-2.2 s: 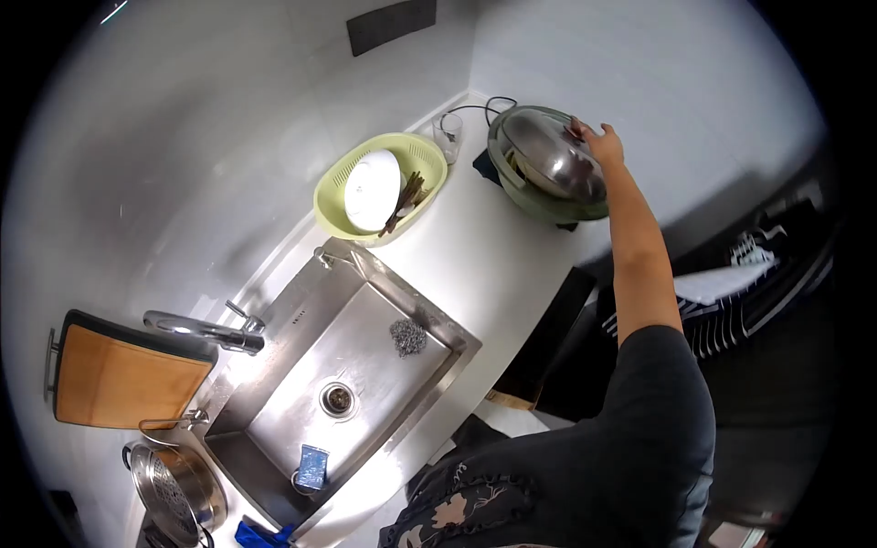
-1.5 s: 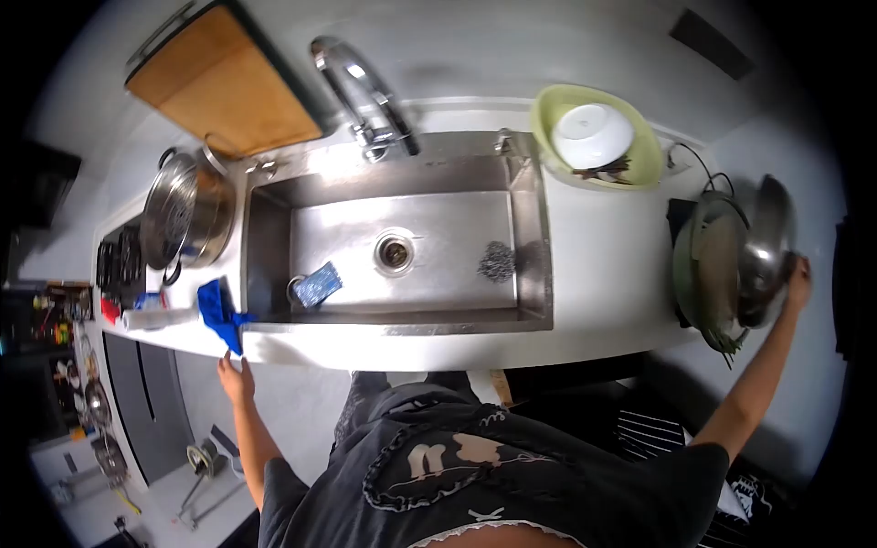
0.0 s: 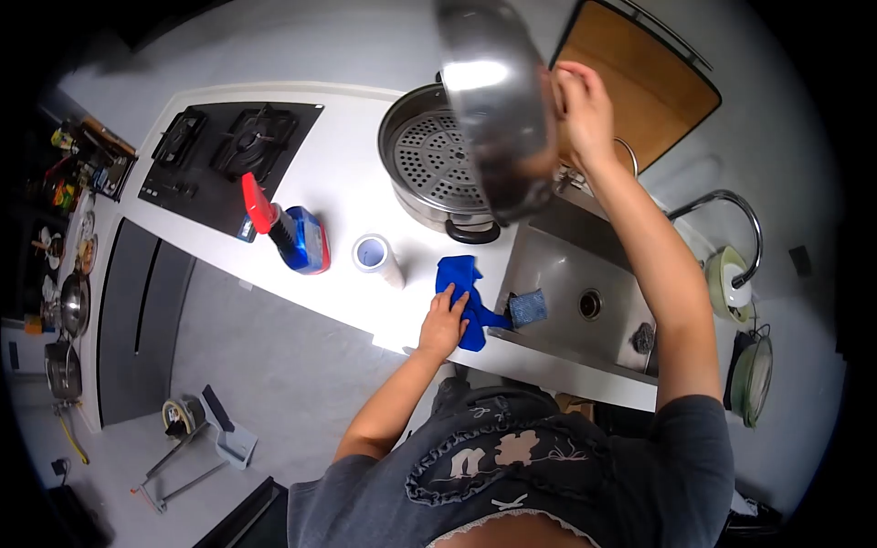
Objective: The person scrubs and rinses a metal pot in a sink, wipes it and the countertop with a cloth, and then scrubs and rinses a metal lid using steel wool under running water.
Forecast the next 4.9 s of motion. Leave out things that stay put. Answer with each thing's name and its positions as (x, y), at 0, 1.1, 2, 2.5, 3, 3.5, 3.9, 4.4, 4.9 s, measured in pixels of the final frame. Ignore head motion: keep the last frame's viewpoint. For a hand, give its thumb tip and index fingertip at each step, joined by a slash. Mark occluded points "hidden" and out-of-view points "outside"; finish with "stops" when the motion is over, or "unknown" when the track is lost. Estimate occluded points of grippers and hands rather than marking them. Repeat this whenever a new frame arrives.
domed steel lid with brown knob: (496, 110) hidden hidden hidden (476, 139) stops
blue cloth: (466, 297) hidden hidden (535, 351) (675, 379) (708, 352) (731, 350) (714, 337) (717, 313)
left hand: (465, 322)/(467, 293) (411, 436)/(394, 422) (439, 447)/(428, 436) (449, 377)/(450, 361) (562, 355)/(567, 345) (592, 374)/(597, 364) (614, 368)/(618, 358) (606, 387)/(609, 376) (606, 387)/(610, 378)
right hand: (561, 74)/(559, 69) (438, 116)/(452, 79) (434, 317)/(445, 289) (510, 372)/(504, 345) (659, 399)/(666, 383) (688, 353)/(697, 345) (721, 365)/(732, 353) (708, 322)/(718, 320) (712, 318)/(719, 307)

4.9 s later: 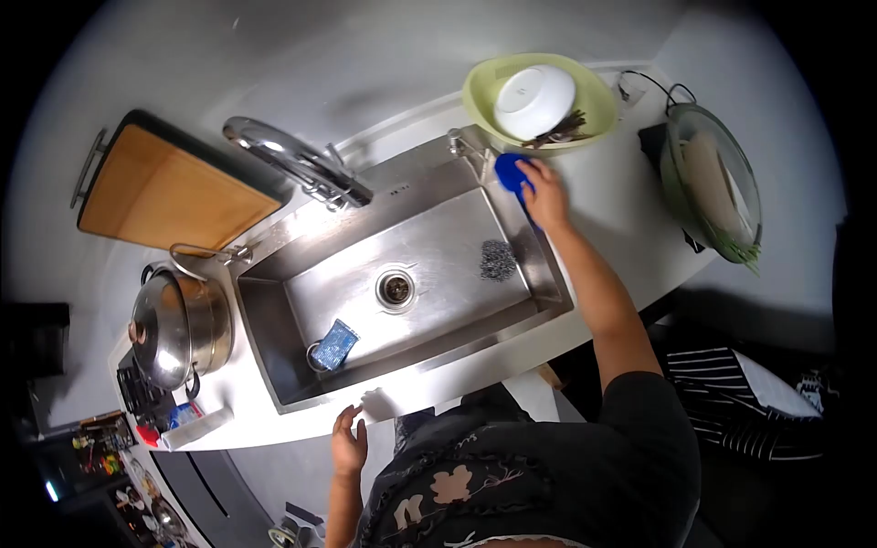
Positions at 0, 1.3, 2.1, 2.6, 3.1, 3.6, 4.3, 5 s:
blue cloth: (515, 178) (331, 238) (326, 197) (373, 181) (414, 144) (474, 130) (572, 271) (321, 404)
left hand: (360, 421)/(359, 410) (290, 441)/(289, 432) (287, 451)/(287, 443) (304, 437)/(305, 428) (328, 415)/(329, 405) (363, 400)/(364, 388) (352, 416)/(350, 404) (276, 477)/(272, 469)
right hand: (525, 185)/(519, 163) (333, 258)/(315, 235) (306, 211)/(306, 195) (371, 180)/(374, 161) (414, 135)/(409, 115) (468, 139)/(475, 146) (574, 315)/(578, 302) (323, 437)/(314, 431)

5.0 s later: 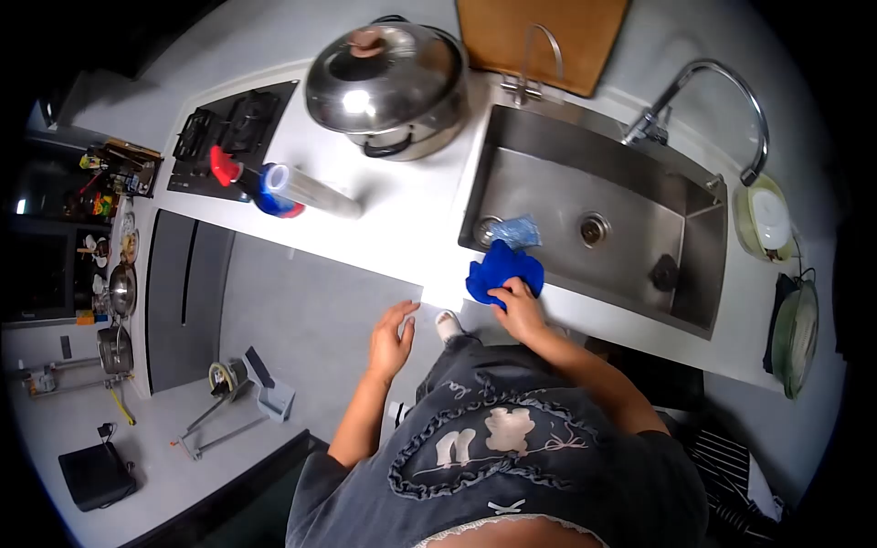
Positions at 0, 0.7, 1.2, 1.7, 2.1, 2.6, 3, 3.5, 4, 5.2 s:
blue cloth: (503, 274) (400, 200) (408, 199) stops
roll of plastic wrap: (310, 190) (310, 190) (315, 187) (244, 244) (167, 274) (132, 237) (120, 217) (122, 206) (123, 205) hidden
large steel lid with metal loop handle: (122, 290) (122, 290) (122, 290) (122, 290) (122, 290) (122, 290) (122, 290) (121, 287) (113, 284) (132, 275)
left hand: (411, 320)/(416, 307) (304, 318)/(305, 305) (280, 333)/(277, 322) (199, 360)/(196, 352) (155, 312)/(151, 302) (144, 340)/(143, 340) (109, 304)/(109, 306) (109, 288)/(111, 291) (101, 288)/(102, 288) (110, 258)/(116, 255)
right hand: (496, 308)/(492, 295) (399, 213)/(398, 185) (284, 206)/(261, 165) (196, 267)/(181, 238) (136, 285)/(129, 266) (111, 244)/(107, 234) (105, 224)/(103, 215) (109, 216)/(107, 206) (110, 214)/(108, 203) (166, 322)/(173, 309)

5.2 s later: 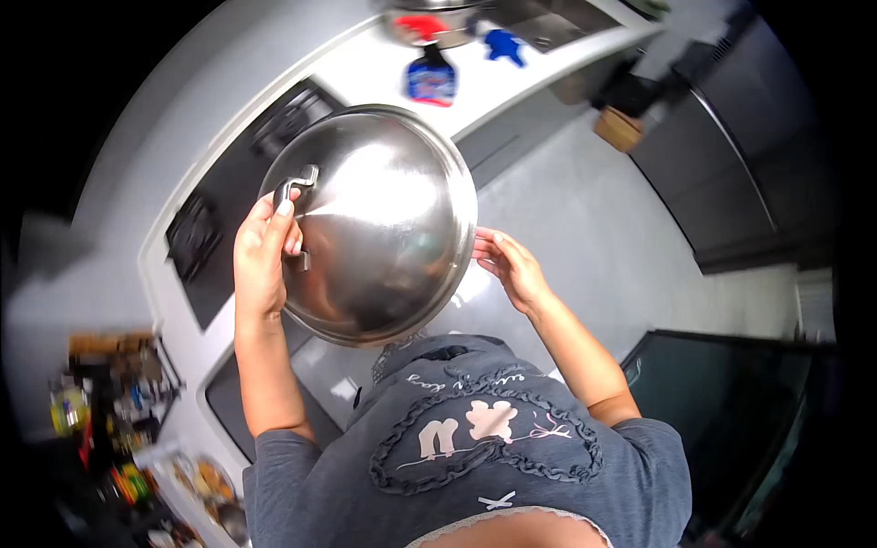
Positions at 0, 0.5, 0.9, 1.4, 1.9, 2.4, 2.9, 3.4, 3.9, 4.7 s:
large steel lid with metal loop handle: (367, 225) (632, 83) (635, 35) (583, 6) (558, 4) (555, 20) (558, 16) (562, 15) (562, 15) (554, 32)
steel wool scrubber: hidden (579, 35) (579, 35) (579, 35) (579, 35) (575, 35) (573, 21) outside outside outside
left hand: (288, 201)/(300, 195) (628, 36)/(629, 45) (635, 9)/(636, 11) outside outside (555, 18)/(553, 20) (557, 15)/(546, 12) outside outside (527, 17)/(527, 22)
right hand: (499, 235)/(475, 231) (646, 307)/(641, 311) (665, 296)/(659, 300) (680, 70)/(678, 71) (605, 15)/(602, 13) (583, 42)/(572, 35) (574, 21)/(571, 19) outside outside outside

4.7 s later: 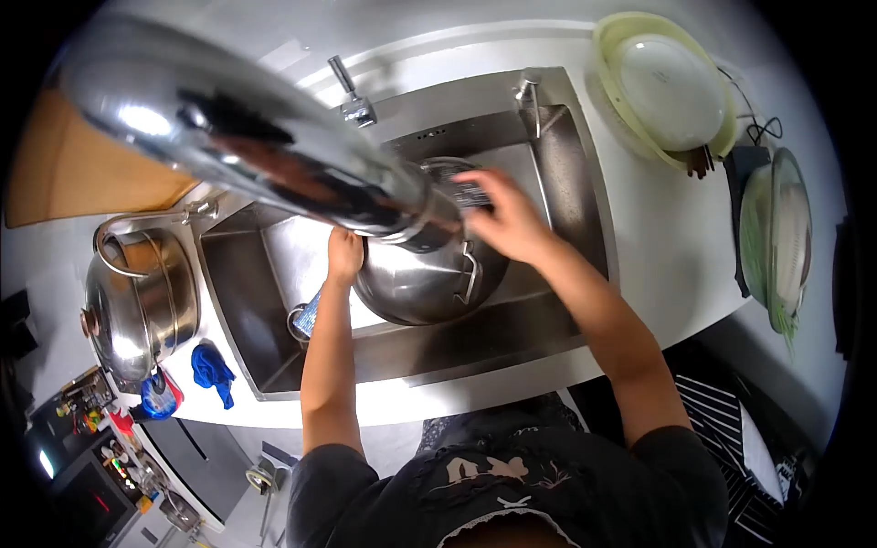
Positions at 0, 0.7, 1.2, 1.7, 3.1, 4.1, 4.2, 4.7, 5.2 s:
large steel lid with metal loop handle: (429, 252) (457, 242) (457, 247) (456, 245) (479, 244) (457, 234) (455, 229) (473, 248) (471, 252)
steel wool scrubber: (469, 195) (438, 177) (446, 182) (447, 182) (439, 189) (532, 193) (528, 179) (457, 183) (468, 174)
left hand: (356, 221)/(362, 223) (381, 206)/(386, 227) (377, 219)/(384, 242) (380, 222)/(385, 245) (400, 211)/(403, 237) (354, 255)/(371, 266) (358, 260)/(374, 261) (393, 215)/(399, 239) (397, 214)/(395, 244)
right hand: (473, 209)/(465, 176) (434, 187)/(437, 171) (441, 188)/(448, 173) (449, 178)/(461, 169) (433, 214)/(435, 213) (527, 177)/(521, 180) (518, 169)/(518, 162) (429, 215)/(430, 201) (450, 204)/(450, 201)

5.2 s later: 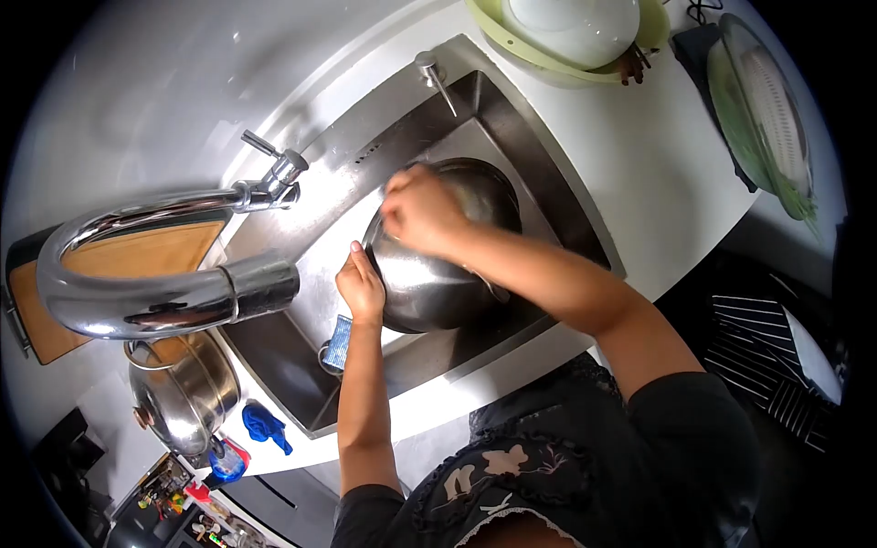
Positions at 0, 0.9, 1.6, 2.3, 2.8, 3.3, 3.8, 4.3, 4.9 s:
large steel lid with metal loop handle: (441, 249) (407, 236) (401, 247) (406, 248) (405, 253) (409, 260) (406, 249) (413, 250) (412, 262)
steel wool scrubber: (400, 182) (492, 277) (502, 198) (369, 242) (396, 298) (358, 223) (469, 201) (494, 233) (423, 283)
left hand: (353, 244)/(368, 268) (318, 268)/(342, 263) (321, 283)/(347, 281) (321, 270)/(347, 260) (324, 270)/(349, 260) (328, 279)/(362, 266) (327, 289)/(358, 284) (331, 290)/(355, 275) (337, 303)/(362, 284)
right hand: (395, 217)/(395, 213) (482, 247)/(484, 251) (505, 184)/(504, 180) (374, 274)/(353, 256) (417, 329)/(389, 322) (360, 268)/(347, 249) (457, 199)/(450, 181) (491, 221)/(486, 210) (413, 301)/(411, 268)

